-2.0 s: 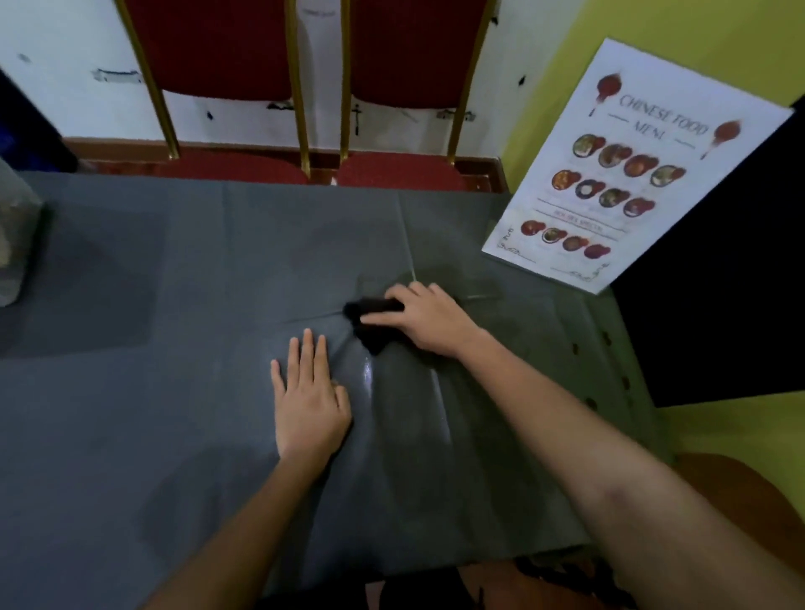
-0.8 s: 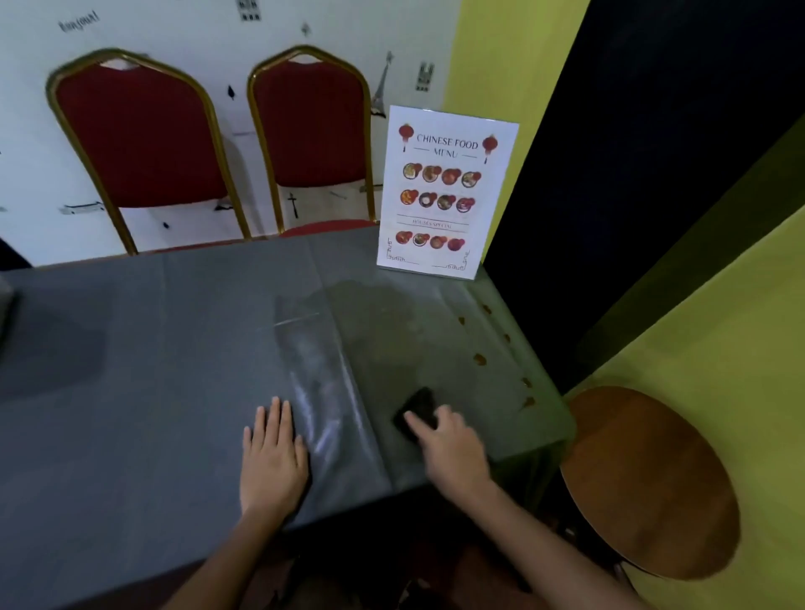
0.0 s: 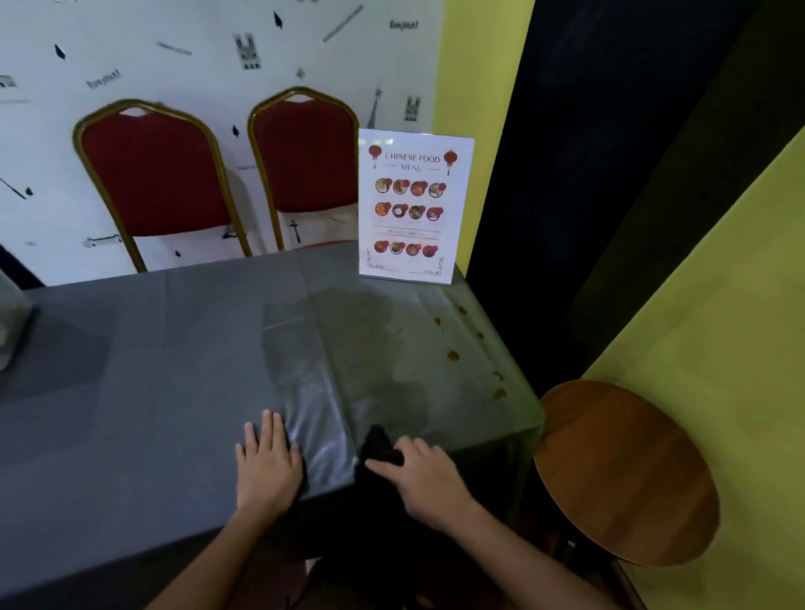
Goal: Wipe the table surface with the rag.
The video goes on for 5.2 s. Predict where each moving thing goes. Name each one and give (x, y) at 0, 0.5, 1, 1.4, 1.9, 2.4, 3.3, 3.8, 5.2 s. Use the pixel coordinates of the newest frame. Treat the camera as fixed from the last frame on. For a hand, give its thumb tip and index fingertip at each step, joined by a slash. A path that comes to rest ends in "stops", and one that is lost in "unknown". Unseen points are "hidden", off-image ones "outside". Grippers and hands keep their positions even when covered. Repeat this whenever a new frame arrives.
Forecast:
black rag: (380, 455) (414, 390) (377, 315) (379, 313) (478, 363) (506, 384) (492, 355) (467, 347) (425, 323)
left hand: (292, 439)/(273, 412) (349, 403)/(340, 374) (346, 344)/(333, 322) (345, 348)/(331, 324) (422, 372)/(407, 352) (424, 378)/(410, 351) (425, 380)/(411, 351) (428, 374)/(411, 350) (397, 356)/(375, 324)
right hand: (399, 500)/(371, 471) (425, 392)/(402, 379) (386, 311)/(367, 300) (386, 322)/(373, 306) (483, 380)/(473, 358) (509, 402)/(499, 375) (491, 368)/(485, 346) (468, 362)/(460, 341) (432, 331)/(420, 316)

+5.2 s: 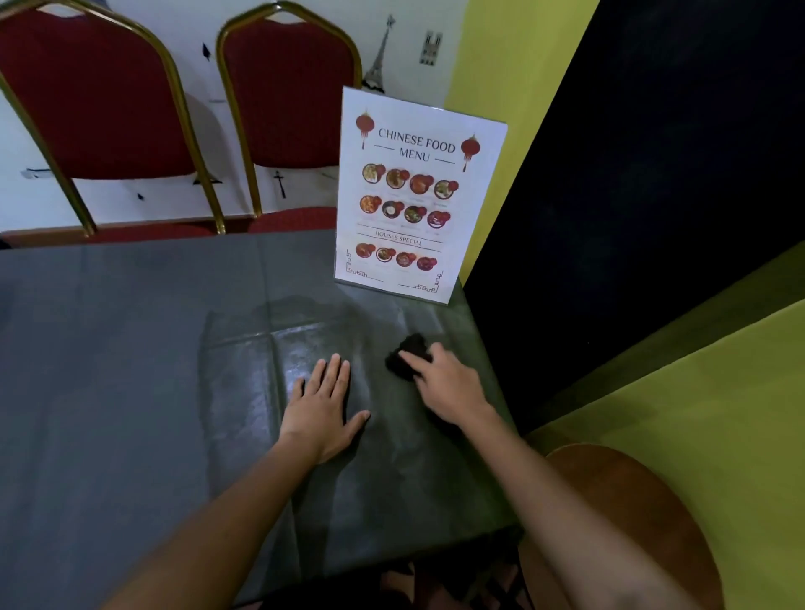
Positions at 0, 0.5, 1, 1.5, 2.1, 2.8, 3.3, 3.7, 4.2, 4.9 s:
black rag: (409, 358) (441, 367) (464, 411) (491, 470) (538, 507) (404, 384) (380, 367) (462, 345) (373, 314) (372, 309)
left hand: (368, 406)/(345, 356) (362, 406)/(344, 355) (369, 445)/(355, 391) (379, 446)/(363, 400) (381, 451)/(363, 403) (353, 427)/(334, 392) (324, 381)/(313, 343) (294, 347)/(285, 315) (242, 335)/(239, 310) (195, 318)/(182, 291)
right hand: (416, 372)/(404, 348) (448, 381)/(438, 355) (470, 430)/(461, 399) (497, 490)/(485, 450) (541, 522)/(534, 478) (409, 395)/(394, 370) (385, 376)/(373, 349) (467, 351)/(471, 329) (374, 326)/(375, 304) (369, 323)/(380, 300)

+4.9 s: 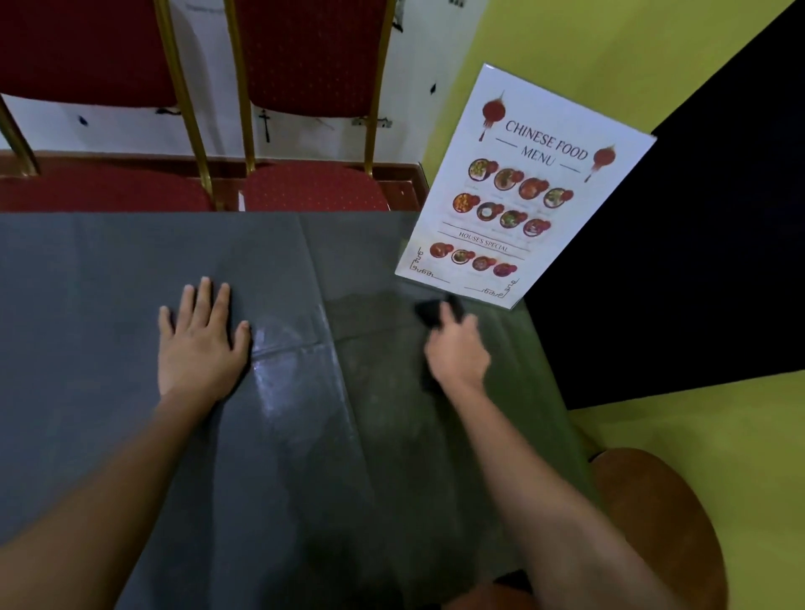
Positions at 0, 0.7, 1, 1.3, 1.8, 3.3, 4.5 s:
black rag: (439, 314) (457, 325) (370, 307) (308, 304) (349, 279) (248, 223) (265, 342)
left hand: (243, 321)/(221, 285) (241, 319)/(218, 283) (235, 319)/(218, 283) (232, 320)/(216, 283) (230, 317)/(217, 281) (213, 317)/(192, 281) (202, 385)/(182, 346)
right hand: (437, 331)/(446, 304) (441, 333)/(461, 315) (368, 318)/(373, 288) (301, 324)/(297, 290) (338, 288)/(344, 262) (264, 230)/(236, 207) (277, 355)/(251, 334)

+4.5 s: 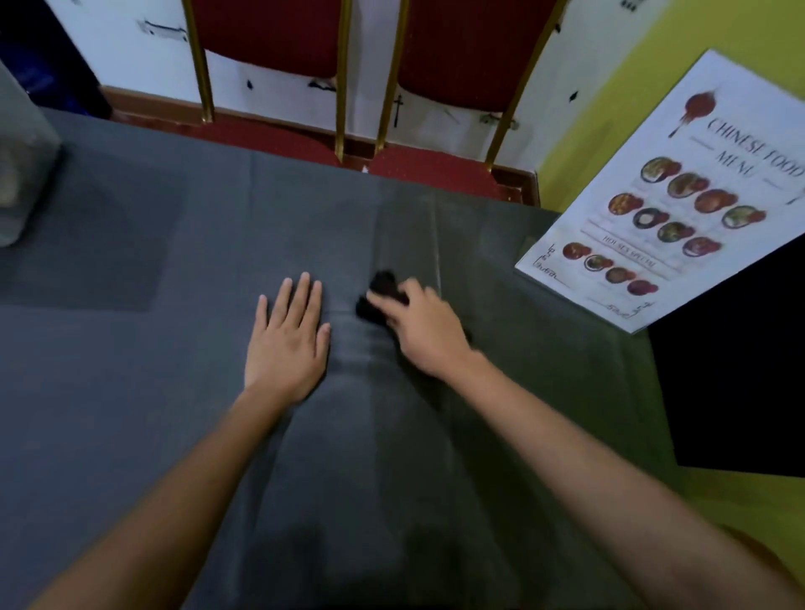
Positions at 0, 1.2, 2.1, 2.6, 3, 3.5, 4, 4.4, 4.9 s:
black rag: (382, 301) (639, 591) (577, 548) (516, 376) (499, 391) (582, 396) (609, 466) (560, 562) (546, 562)
left hand: (325, 323)/(312, 285) (374, 561)/(344, 489) (475, 507)/(451, 436) (454, 456)/(434, 397) (452, 448)/(432, 395) (456, 457)/(432, 393) (480, 512)/(462, 440) (499, 557)/(476, 463) (469, 558)/(463, 494)
right hand: (390, 315)/(371, 290) outside/(614, 586) (579, 568)/(556, 533) (517, 387)/(504, 359) (506, 399)/(487, 373) (579, 408)/(569, 380) (612, 480)/(596, 447) (563, 581)/(540, 542) (540, 590)/(533, 542)

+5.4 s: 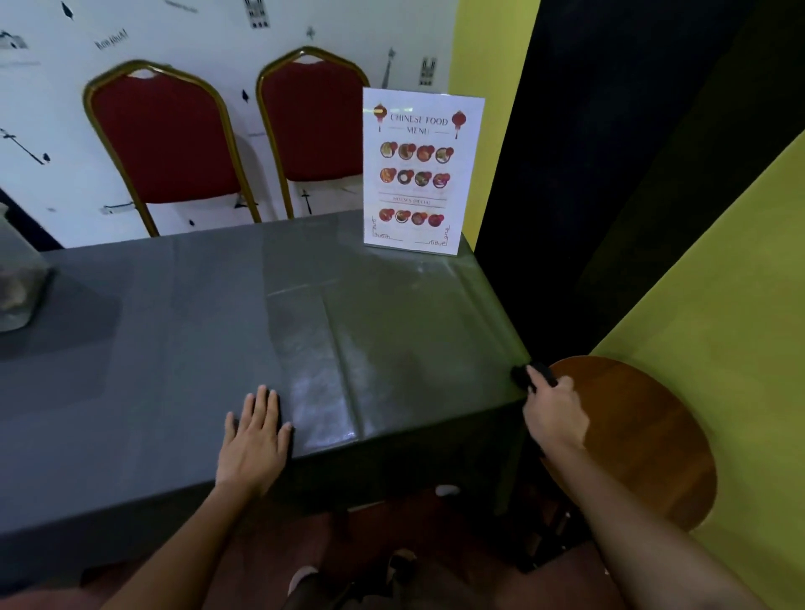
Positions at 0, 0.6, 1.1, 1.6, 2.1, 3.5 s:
black rag: (533, 377) (292, 437) (296, 434) (278, 324) (290, 431) (623, 451)
left hand: (286, 419)/(270, 389) (235, 433)/(226, 401) (235, 441)/(227, 416) (233, 413)/(225, 400) (246, 402)/(245, 386) (603, 421)/(591, 395)
right hand: (534, 386)/(533, 364) (299, 455)/(280, 433) (301, 456)/(276, 441) (282, 335)/(273, 320) (306, 444)/(278, 428) (660, 464)/(680, 443)

